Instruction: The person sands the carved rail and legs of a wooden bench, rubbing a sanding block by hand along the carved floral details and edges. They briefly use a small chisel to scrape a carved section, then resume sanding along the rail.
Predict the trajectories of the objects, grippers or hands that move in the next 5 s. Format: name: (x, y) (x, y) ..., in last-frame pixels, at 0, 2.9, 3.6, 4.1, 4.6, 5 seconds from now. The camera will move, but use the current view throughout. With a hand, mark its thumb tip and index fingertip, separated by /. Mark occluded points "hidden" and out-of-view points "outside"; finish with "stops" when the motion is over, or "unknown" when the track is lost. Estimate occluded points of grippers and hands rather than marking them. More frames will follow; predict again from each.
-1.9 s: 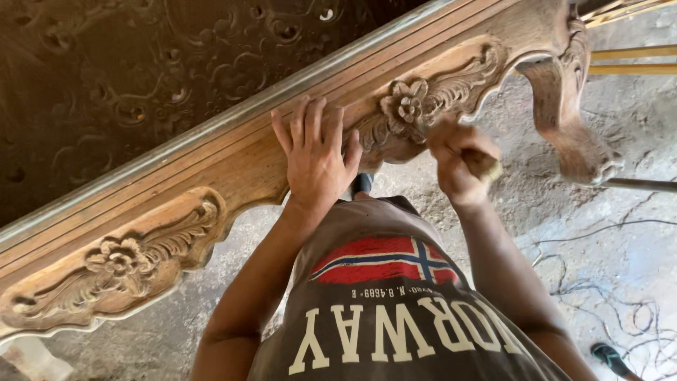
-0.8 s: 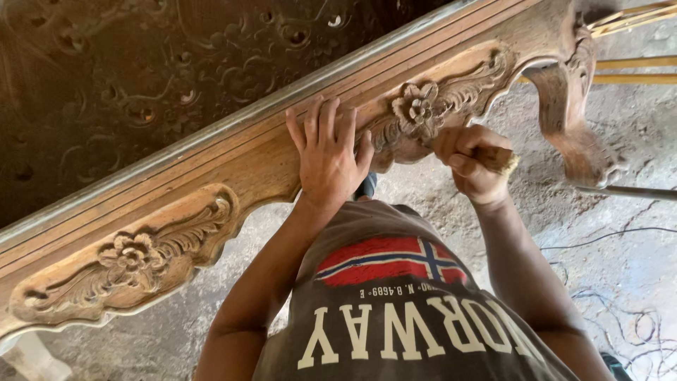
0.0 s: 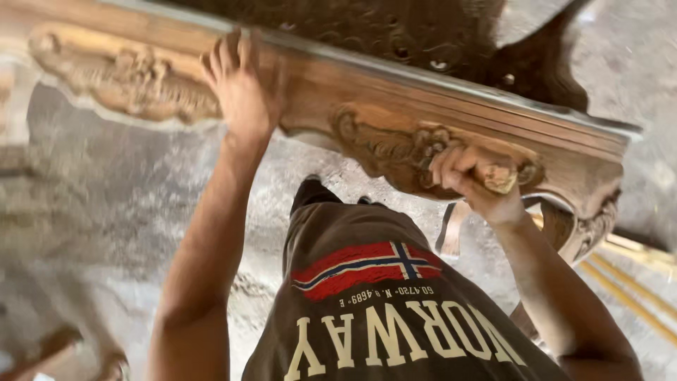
small chisel with worn handle: (487, 175) (371, 96) (379, 104) (373, 142) (415, 132) (431, 123)
left hand: (285, 62)/(257, 31) (290, 44)/(248, 23) (309, 48)/(284, 15) (314, 48)/(291, 29) (311, 47)/(285, 27) (304, 43)/(277, 27)
right hand: (442, 172)/(454, 180) (371, 90)/(374, 93) (378, 90)/(377, 109) (372, 112)/(376, 126) (391, 125)/(395, 138) (406, 119)/(408, 132)

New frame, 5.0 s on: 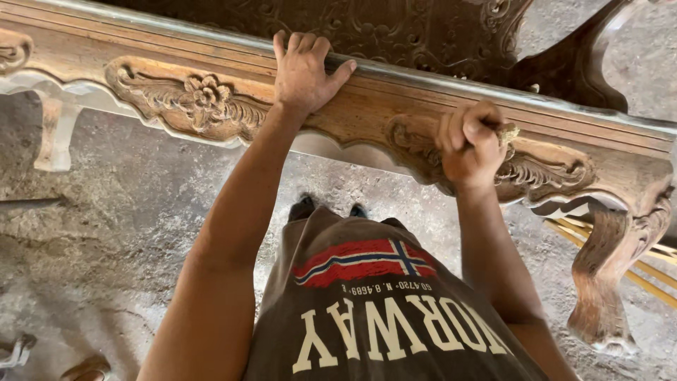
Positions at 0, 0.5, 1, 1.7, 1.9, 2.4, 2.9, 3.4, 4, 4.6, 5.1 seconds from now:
small chisel with worn handle: (492, 131) (438, 145) (447, 127) (444, 141) (438, 136) (431, 102) (458, 127) (417, 102) (446, 115) (443, 124) (438, 158)
right hand: (466, 128)/(466, 140) (419, 130)/(424, 136) (417, 135)/(427, 144) (412, 131)/(421, 139) (415, 129)/(430, 138) (402, 101)/(406, 112) (424, 116)/(427, 127) (410, 88)/(411, 93) (437, 98)/(437, 110) (433, 115)/(440, 122) (407, 162)/(422, 169)

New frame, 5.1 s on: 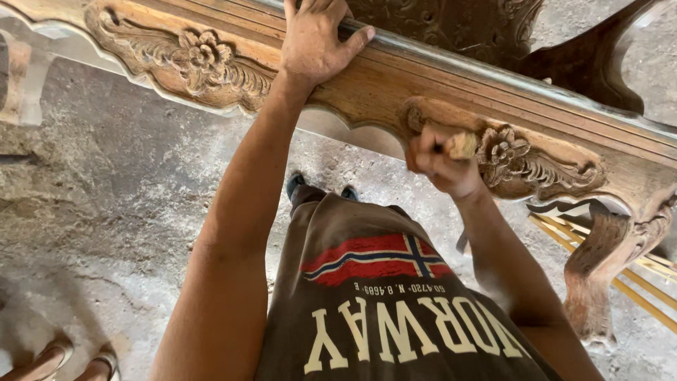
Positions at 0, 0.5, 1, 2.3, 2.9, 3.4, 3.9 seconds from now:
small chisel with worn handle: (453, 147) (463, 124) (493, 155) (513, 145) (427, 124) (468, 102) (463, 94)
left hand: (370, 33)/(344, 24) (367, 29)/(343, 20) (364, 33)/(342, 19) (385, 83)/(389, 51) (380, 92)/(388, 61) (381, 96)/(389, 67) (396, 97)/(400, 55)
right hand: (419, 148)/(433, 157) (433, 134)/(441, 137) (462, 159)/(474, 168) (498, 130)/(523, 125) (433, 112)/(432, 110) (465, 102)/(462, 106) (461, 100)/(462, 108)

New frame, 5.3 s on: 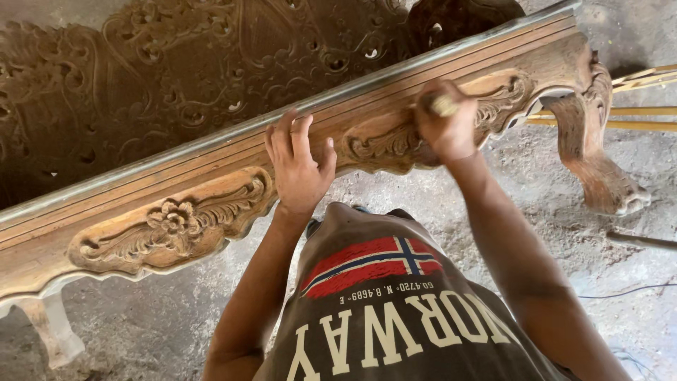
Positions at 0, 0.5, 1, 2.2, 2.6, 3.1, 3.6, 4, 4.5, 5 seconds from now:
small chisel with worn handle: (438, 106) (430, 104) (473, 66) (458, 138) (469, 136) (445, 124) (464, 116) (430, 140) (437, 125) (441, 131)
left hand: (328, 140)/(308, 115) (330, 144)/(311, 119) (330, 144)/(315, 120) (330, 144)/(315, 121) (332, 143)/(316, 122) (333, 143)/(316, 120) (340, 147)/(323, 123) stops
right hand: (417, 93)/(414, 96) (417, 95)/(414, 95) (458, 70)/(455, 76) (476, 115)/(457, 122) (474, 128)/(460, 139) (441, 124)/(445, 125) (429, 131)/(428, 129) (429, 135)/(426, 129) (452, 126)/(453, 135) (442, 129)/(434, 126)

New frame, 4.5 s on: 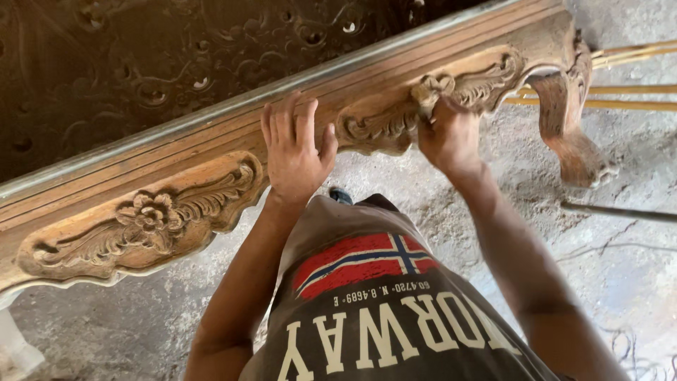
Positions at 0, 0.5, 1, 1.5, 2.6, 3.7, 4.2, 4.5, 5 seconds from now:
small chisel with worn handle: (424, 103) (432, 109) (425, 107) (490, 85) (482, 98) (484, 122) (505, 116) (499, 106) (494, 99)
left hand: (329, 126)/(311, 101) (328, 127)/(311, 101) (325, 124)/(308, 98) (325, 122)/(307, 96) (324, 126)/(307, 99) (310, 125)/(297, 99) stops
right hand: (439, 103)/(440, 113) (432, 106)/(425, 104) (423, 121)/(422, 115) (463, 107)/(462, 107) (464, 123)/(468, 106) (469, 123)/(476, 131) (484, 116)/(492, 126) (486, 104)/(491, 115) (480, 106)/(482, 112)

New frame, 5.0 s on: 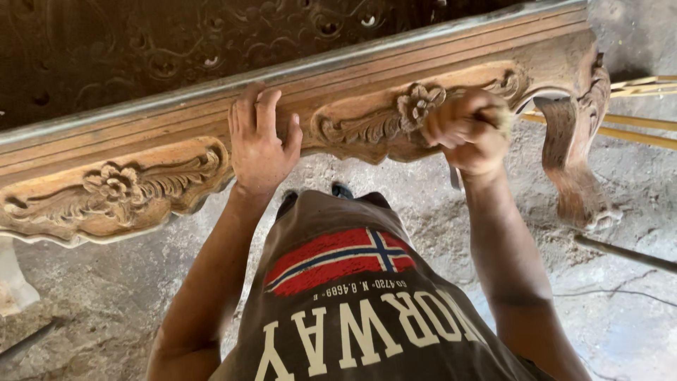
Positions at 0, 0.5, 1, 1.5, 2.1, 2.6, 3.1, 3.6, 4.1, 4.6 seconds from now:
small chisel with worn handle: (487, 119) (553, 123) (482, 149) (415, 129) (313, 141) (186, 186) (195, 147) (151, 138) (94, 125) outside
left hand: (293, 118)/(276, 89) (296, 117)/(277, 92) (308, 118)/(286, 86) (286, 174)/(267, 137) (194, 212)/(157, 181) (105, 215)/(55, 185) (23, 218)/outside outside outside outside
right hand: (470, 125)/(472, 131) (521, 105)/(522, 124) (455, 143)/(466, 138) (418, 129)/(415, 122) (309, 140)/(312, 141) (171, 179)/(163, 169) (189, 153)/(198, 148) (147, 146)/(149, 146) (98, 129)/(94, 136) outside

